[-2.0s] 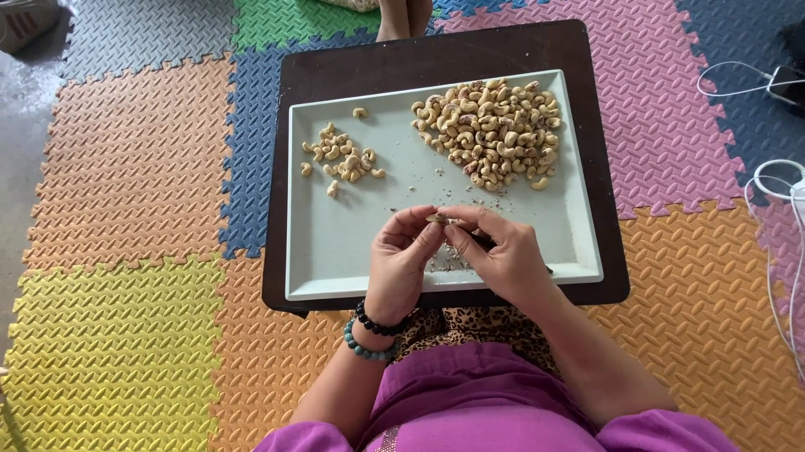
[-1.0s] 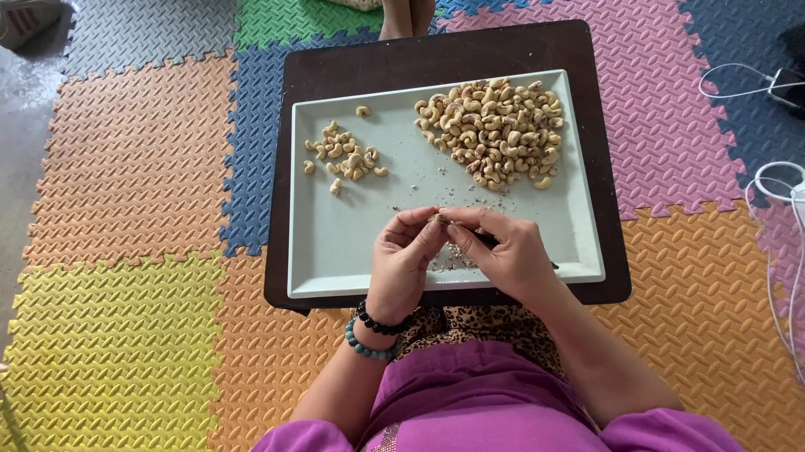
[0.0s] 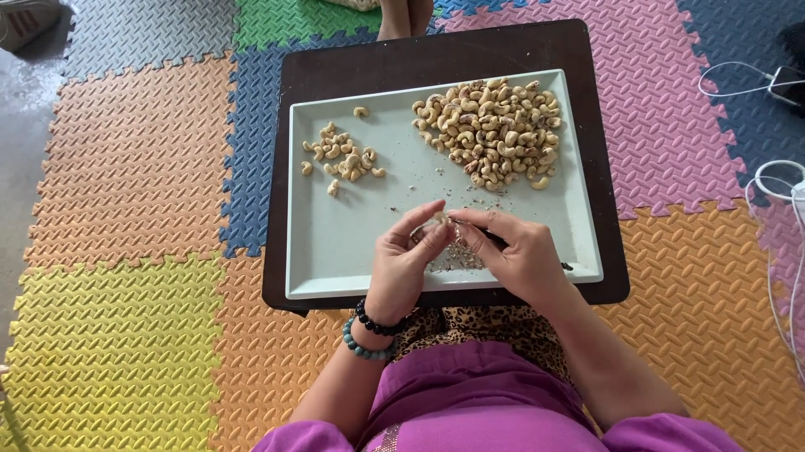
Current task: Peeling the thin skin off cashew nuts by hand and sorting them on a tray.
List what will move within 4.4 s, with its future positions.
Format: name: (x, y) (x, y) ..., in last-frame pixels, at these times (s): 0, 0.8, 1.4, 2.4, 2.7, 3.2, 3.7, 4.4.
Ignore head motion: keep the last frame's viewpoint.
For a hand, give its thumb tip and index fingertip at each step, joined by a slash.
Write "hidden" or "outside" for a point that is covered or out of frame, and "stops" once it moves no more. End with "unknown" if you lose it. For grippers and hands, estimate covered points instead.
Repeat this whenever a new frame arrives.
right hand: (460, 229)/(451, 214) (455, 231)/(446, 220) (453, 235)/(445, 229) (456, 236)/(444, 226) (458, 234)/(450, 232) (458, 232)/(449, 222) (464, 226)/(454, 217) (457, 231)/(447, 221)

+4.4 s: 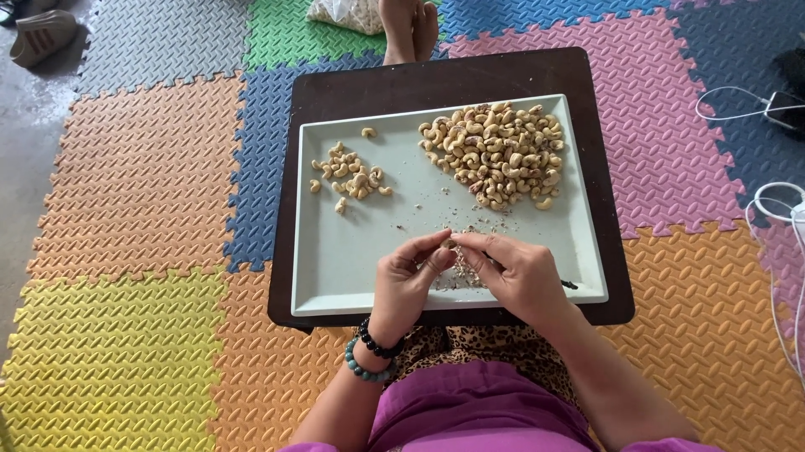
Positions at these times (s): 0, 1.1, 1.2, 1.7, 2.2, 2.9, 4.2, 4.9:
small black-handled peeling knife: (496, 262) (503, 263) (504, 262) (523, 261) (537, 257) (518, 256) (495, 261) (500, 262)
cashew nut: (449, 244) (448, 242) (448, 240) (432, 231) hidden hidden hidden hidden
cashew nut: hidden hidden hidden hidden (422, 123) (459, 243) (454, 244) (451, 239)
left hand: (446, 251)/(447, 231) (442, 249)/(444, 234) (440, 247)/(443, 233) (437, 235)/(432, 220) (416, 146)/(425, 138) (461, 256)/(458, 229) (452, 256)/(452, 231) (450, 250)/(447, 227)
right hand: (462, 250)/(452, 240) (462, 251)/(450, 239) (466, 250)/(455, 236) (482, 244)/(472, 233) (493, 239)/(487, 232) (487, 247)/(482, 231) (466, 254)/(459, 237) (461, 252)/(454, 230)

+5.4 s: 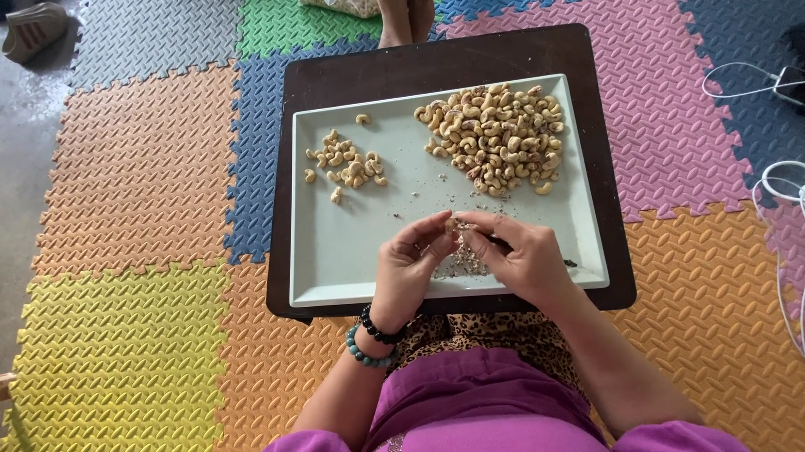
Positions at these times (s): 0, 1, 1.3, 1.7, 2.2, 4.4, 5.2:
small black-handled peeling knife: (499, 244) (516, 244) (497, 242) (497, 244) (499, 246) hidden (492, 227)
cashew nut: (450, 225) (452, 227) (449, 223) (452, 227) (451, 226) (437, 217) (449, 202)
left hand: (450, 238)/(447, 213) (450, 234)/(451, 218) (443, 231)/(449, 212) (445, 234)/(449, 217) (448, 234)/(448, 216) (431, 219)/(441, 209) (449, 213)/(450, 200)
right hand: (467, 236)/(461, 215) (470, 234)/(456, 216) (462, 232)/(455, 215) (463, 228)/(455, 220) (465, 229)/(455, 223) (716, 190)/(708, 167) (456, 219)/(454, 196)

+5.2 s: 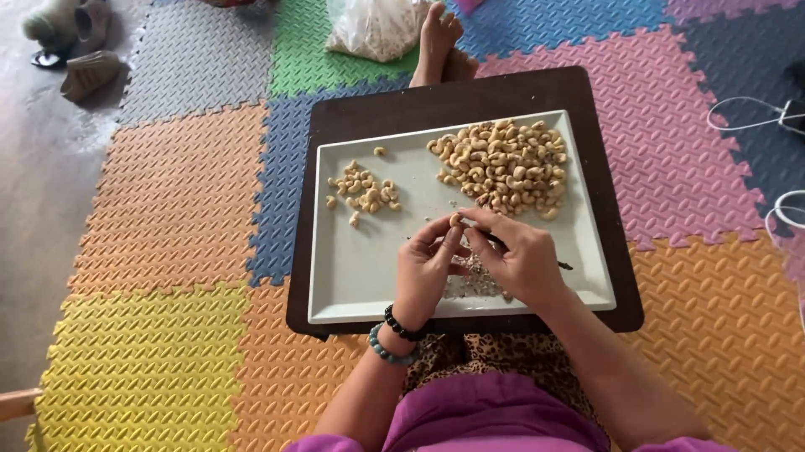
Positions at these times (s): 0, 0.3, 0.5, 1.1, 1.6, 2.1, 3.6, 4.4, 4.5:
cashew nut: (457, 220) (448, 231) stops
left hand: (456, 229)/(457, 218) (449, 244)/(446, 226) stops
right hand: (462, 233)/(460, 213) (458, 238)/(449, 221) stops

